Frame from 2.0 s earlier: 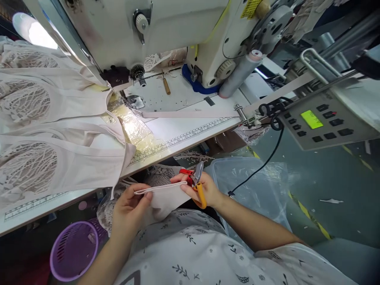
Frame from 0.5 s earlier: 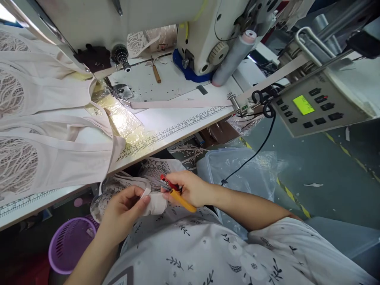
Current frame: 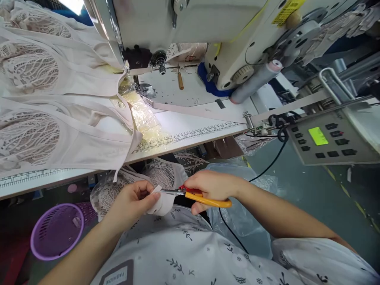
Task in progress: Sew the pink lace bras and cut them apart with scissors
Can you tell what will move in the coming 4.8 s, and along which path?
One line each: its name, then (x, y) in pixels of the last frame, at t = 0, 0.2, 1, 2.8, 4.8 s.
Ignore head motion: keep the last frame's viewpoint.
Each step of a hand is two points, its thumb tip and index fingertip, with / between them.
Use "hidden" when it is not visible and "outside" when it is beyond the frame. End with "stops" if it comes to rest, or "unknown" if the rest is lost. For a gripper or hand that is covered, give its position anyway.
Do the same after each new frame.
red and orange scissors: (193, 195) (193, 194) (190, 195) (269, 158) (179, 219)
pink lace bra: (156, 202) (156, 203) (152, 202) (104, 188) (153, 170)
pink lace bra: (47, 141) (47, 141) (47, 141) (47, 141) (118, 217)
right hand: (189, 216)/(200, 197) (189, 213)/(201, 197) (181, 210)/(195, 197) (237, 162)/(245, 167) (173, 229)/(178, 222)

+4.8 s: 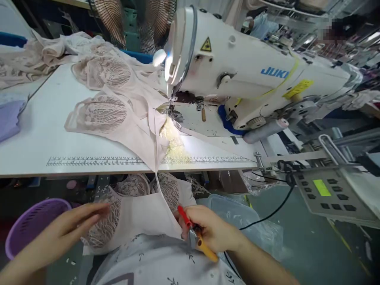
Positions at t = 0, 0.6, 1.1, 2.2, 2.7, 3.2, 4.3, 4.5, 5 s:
red and orange scissors: (195, 234) (194, 202) (178, 194) (208, 205) (209, 202) (208, 205) (210, 212) (211, 217) (211, 218)
pink lace bra: (128, 220) (123, 222) (120, 226) (163, 204) (167, 203) (175, 204) (167, 205) stops
left hand: (102, 213)/(112, 204) (155, 207)/(144, 218) (150, 212)/(136, 225) (173, 190)/(163, 185) (172, 195)/(171, 195) (188, 200)/(186, 205) (190, 199)/(185, 207) (189, 198)/(184, 207) (187, 197)/(180, 206)
right hand: (188, 242)/(194, 236) (190, 221)/(198, 207) (171, 213)/(185, 197) (198, 205)/(201, 202) (198, 200)/(203, 198) (196, 208)/(207, 206) (199, 220)/(205, 214) (202, 229)/(211, 221) (203, 231)/(218, 226)

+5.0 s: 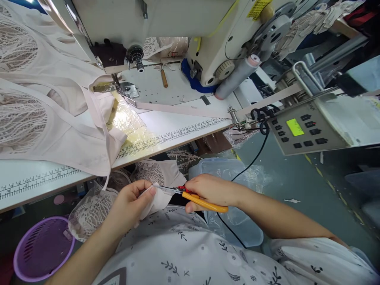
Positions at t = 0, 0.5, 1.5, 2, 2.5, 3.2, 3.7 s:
red and orange scissors: (190, 196) (190, 195) (178, 178) (251, 170) (226, 147) (138, 133) (176, 229)
pink lace bra: (137, 206) (137, 206) (124, 203) outside (128, 200) stops
pink lace bra: (37, 127) (37, 127) (37, 127) (37, 127) (37, 127) (2, 171) (114, 228)
left hand: (157, 187)/(154, 198) (159, 188)/(156, 196) (153, 200)/(138, 171) unknown
right hand: (183, 212)/(198, 200) (185, 214)/(198, 199) (161, 190)/(169, 187) (186, 186)/(193, 177) (213, 150)/(227, 155) (110, 158)/(133, 150) (166, 242)/(173, 229)

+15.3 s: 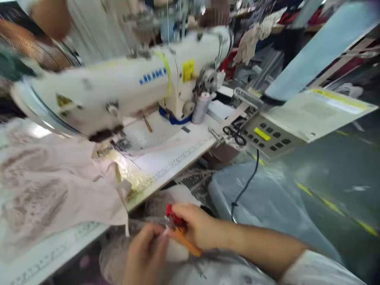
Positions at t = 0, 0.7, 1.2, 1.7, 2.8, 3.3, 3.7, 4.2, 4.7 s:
red and orange scissors: (178, 230) (205, 222) (205, 224) (204, 224) (206, 232) (207, 231) (208, 231) (211, 232) (206, 232)
pink lace bra: (160, 244) (166, 234) (164, 238) (162, 238) (162, 242) (162, 239) stops
left hand: (171, 238)/(167, 245) (168, 222)/(167, 230) (169, 224)/(169, 232) (168, 225)/(167, 234) (168, 229)/(160, 233) stops
right hand: (165, 244)/(180, 232) (204, 248)/(212, 228) (204, 250)/(216, 226) (202, 244)/(217, 225) (208, 253)/(212, 229) (209, 253)/(214, 230) (214, 242)/(217, 230) (213, 248)/(214, 229) (212, 242)/(215, 230)

